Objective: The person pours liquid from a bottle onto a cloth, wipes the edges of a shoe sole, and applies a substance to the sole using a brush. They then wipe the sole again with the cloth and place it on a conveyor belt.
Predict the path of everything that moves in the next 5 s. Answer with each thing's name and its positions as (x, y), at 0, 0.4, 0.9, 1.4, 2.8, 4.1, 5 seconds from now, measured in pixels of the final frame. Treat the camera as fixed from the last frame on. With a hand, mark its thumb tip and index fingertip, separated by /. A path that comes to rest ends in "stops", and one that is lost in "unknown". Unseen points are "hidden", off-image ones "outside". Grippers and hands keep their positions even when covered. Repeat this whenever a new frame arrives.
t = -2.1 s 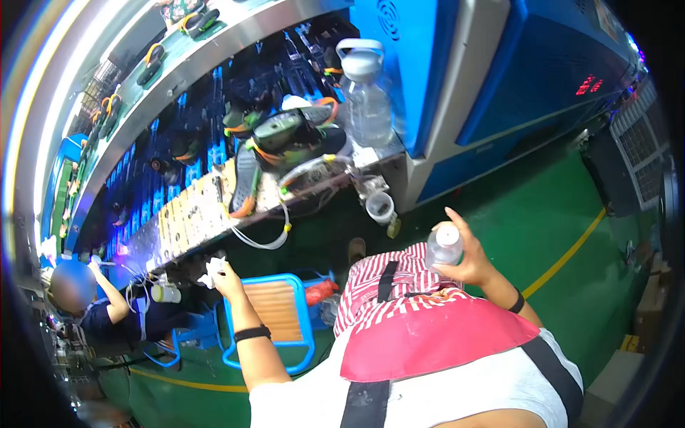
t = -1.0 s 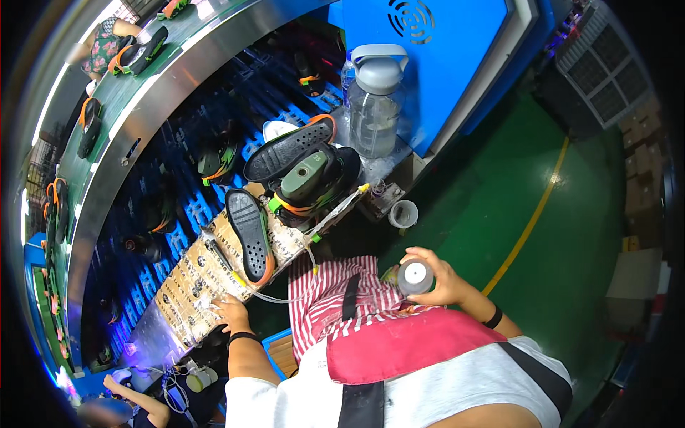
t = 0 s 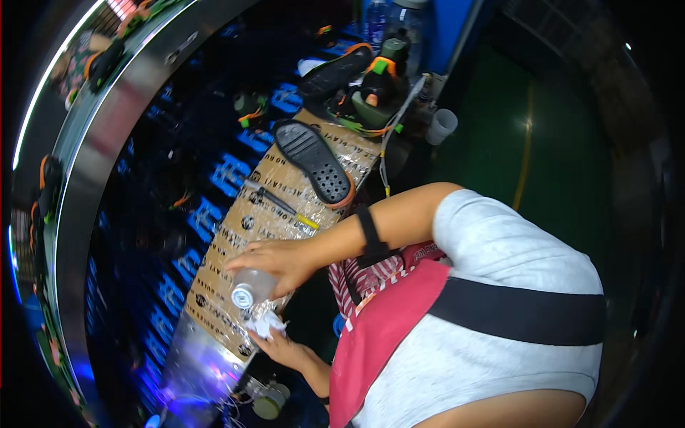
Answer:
small clear plastic bottle with white cap: (254, 287) (250, 271) (263, 259) (263, 259) (322, 259) (342, 225) (353, 204)
white cloth: (265, 322) (269, 324) (340, 304) (346, 270) (353, 200) (366, 201) (369, 200)
left hand: (272, 328)/(251, 327) (270, 333)/(253, 321) (328, 299)/(275, 288) (340, 269)/(291, 258) (336, 280)/(293, 261) (335, 261)/(315, 219) (332, 241)/(326, 192)
right hand: (273, 298)/(229, 267) (270, 288)/(234, 234) (350, 304)/(316, 300) (346, 262)/(344, 252) (343, 198)/(334, 191) (362, 197)/(351, 190) (366, 196)/(356, 188)

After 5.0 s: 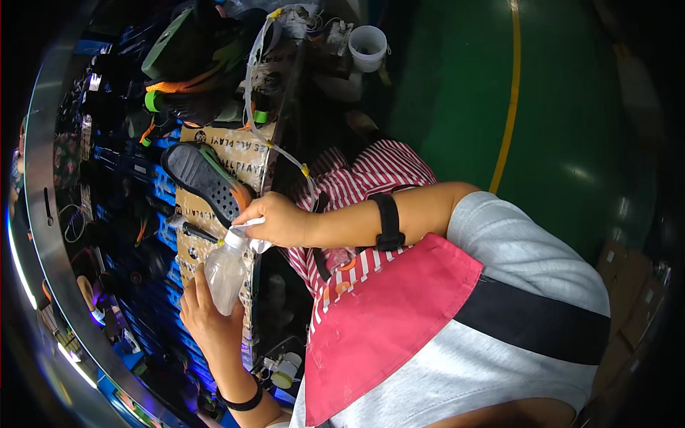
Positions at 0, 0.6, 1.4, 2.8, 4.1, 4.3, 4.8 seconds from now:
small clear plastic bottle with white cap: (226, 271) (237, 243) (197, 305) stops
white cloth: (255, 234) (265, 207) (268, 185) (290, 156) (217, 133) (214, 177) (220, 159)
black shoe sole with green and orange trim: (208, 184) (208, 184) (208, 184) (224, 219) (240, 222) (261, 246) (247, 248)
left hand: (228, 304)/(196, 266) (234, 275)/(209, 237) (204, 298)/(190, 309) (243, 260)/(219, 244) (299, 310)/(231, 292) (257, 290)/(259, 254) (275, 307)/(261, 259)
right hand: (247, 235)/(235, 225) (260, 205)/(248, 198) (260, 185)/(249, 177) (284, 154)/(269, 142) (210, 136)/(213, 113) (205, 176)/(206, 152) (217, 155)/(205, 131)

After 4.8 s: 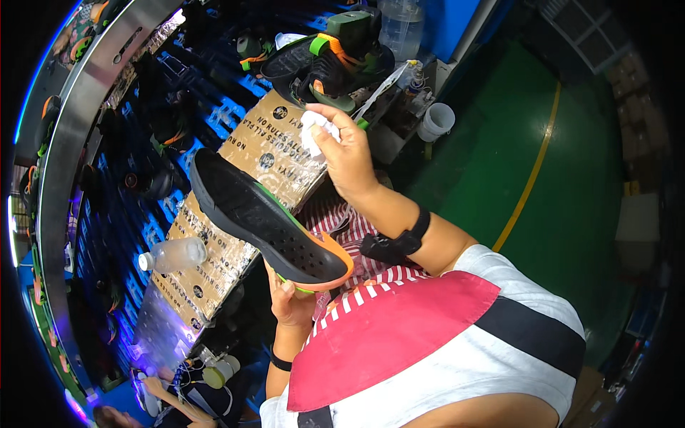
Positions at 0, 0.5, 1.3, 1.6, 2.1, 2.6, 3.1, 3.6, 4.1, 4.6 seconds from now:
white cloth: (318, 132) (300, 214) (285, 230) (276, 219) (278, 213) (287, 208) (292, 227) (295, 231) (283, 225) (279, 215)
black shoe sole with green and orange trim: (268, 225) (269, 218) (267, 215) (267, 215) (268, 214) (266, 214) (263, 211) (258, 211) stops
left hand: (288, 283)/(285, 238) (288, 263)/(268, 235) (282, 250)/(273, 229) (287, 251)/(272, 229) (290, 250)/(270, 228) (292, 250)/(270, 225) (292, 249)/(270, 224) (284, 249)/(262, 225) (280, 248)/(261, 225) (286, 245)/(264, 220)
right hand: (319, 126)/(320, 103) (292, 213)/(282, 204) (285, 229)/(275, 225) (275, 222)/(271, 216) (277, 216)/(273, 210) (288, 211)/(283, 204) (285, 234)/(278, 224) (284, 234)/(283, 227) (277, 231)/(276, 225) (277, 216)/(276, 212)

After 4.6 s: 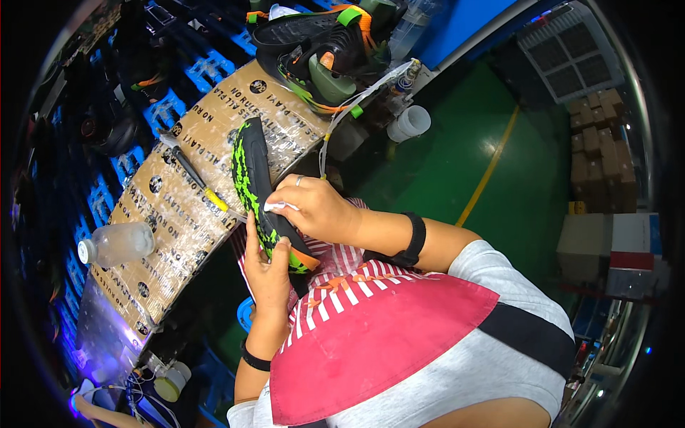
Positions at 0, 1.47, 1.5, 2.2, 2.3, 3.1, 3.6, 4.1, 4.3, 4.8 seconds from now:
small clear plastic bottle with white cap: (118, 244) (118, 244) (118, 244) (118, 244) (118, 244) (118, 244) (118, 244) (118, 244) (116, 244) (154, 239)
white cloth: (279, 207) (271, 221) (267, 214) (283, 226) (274, 208) (255, 194) (314, 191) (316, 172) (305, 179) (300, 187)
black shoe sole with green and orange trim: (261, 198) (258, 197) (257, 196) (254, 196) (255, 195) (250, 196) (223, 149) stops
left hand: (282, 241)/(254, 212) (285, 245)/(254, 216) (285, 246)/(254, 217) (279, 247)/(252, 217) (281, 245)/(253, 215) (269, 244)/(246, 215) (212, 194)/(229, 167) (168, 267)/(141, 271) (136, 249)/(108, 271) (169, 247)/(129, 236)
right hand: (278, 208)/(277, 203) (274, 219)/(269, 212) (273, 216)/(268, 209) (280, 231)/(277, 225) (271, 210)/(269, 205) (255, 198)/(253, 191) (298, 186)/(298, 181) (310, 160)/(299, 149) (300, 165)/(283, 140) (292, 174)/(281, 164)

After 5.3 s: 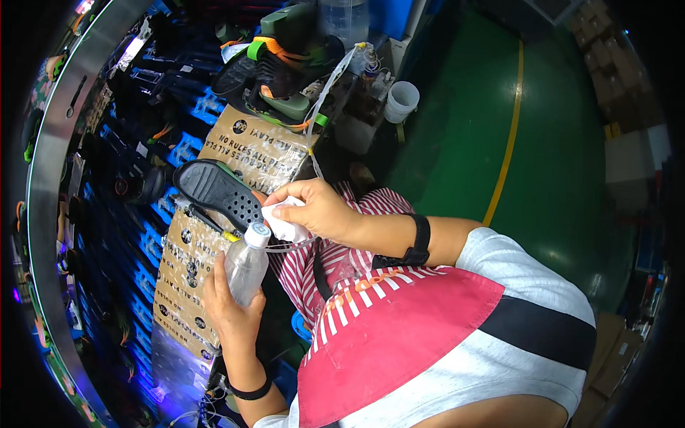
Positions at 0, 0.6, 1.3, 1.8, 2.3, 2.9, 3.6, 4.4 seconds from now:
small clear plastic bottle with white cap: (246, 265) (239, 256) (244, 232) (254, 218) (173, 306) stops
white cloth: (286, 219) (276, 227) (289, 214) (299, 203) (303, 190) (311, 178) (332, 173) (297, 205)
black shoe sole with green and orange trim: (219, 195) (219, 195) (219, 195) (219, 195) (219, 195) (219, 195) (221, 195) (258, 191)
left hand: (253, 294)/(219, 254) (235, 293)/(213, 238) (221, 276)/(216, 212) (230, 261)/(224, 199) (182, 300)/(163, 306) (233, 272)/(237, 257) (222, 222)/(244, 188) (279, 237)/(263, 222)
right hand: (273, 213)/(266, 208) (275, 218)/(262, 208) (282, 209)/(269, 199) (291, 196)/(277, 189) (297, 182)/(285, 171) (306, 171)/(294, 159) (328, 163)/(316, 152) (286, 202)/(279, 196)

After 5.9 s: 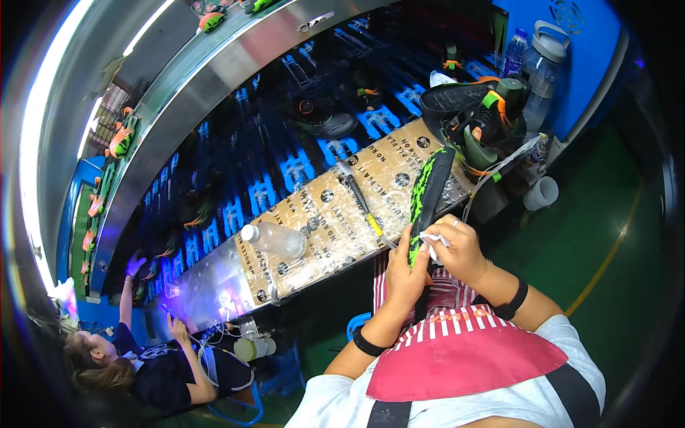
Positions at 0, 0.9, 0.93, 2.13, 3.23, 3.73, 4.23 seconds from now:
white cloth: (433, 245) (434, 213) (433, 215) (429, 217) (428, 237) (432, 215) (439, 225)
black shoe sole with green and orange trim: (428, 203) (442, 200) stops
right hand: (435, 233)/(431, 229) (438, 217)/(436, 210) (437, 217)/(435, 211) (432, 218)/(433, 211) (428, 235)/(428, 228) (434, 216)/(434, 209) (436, 220)/(439, 216)

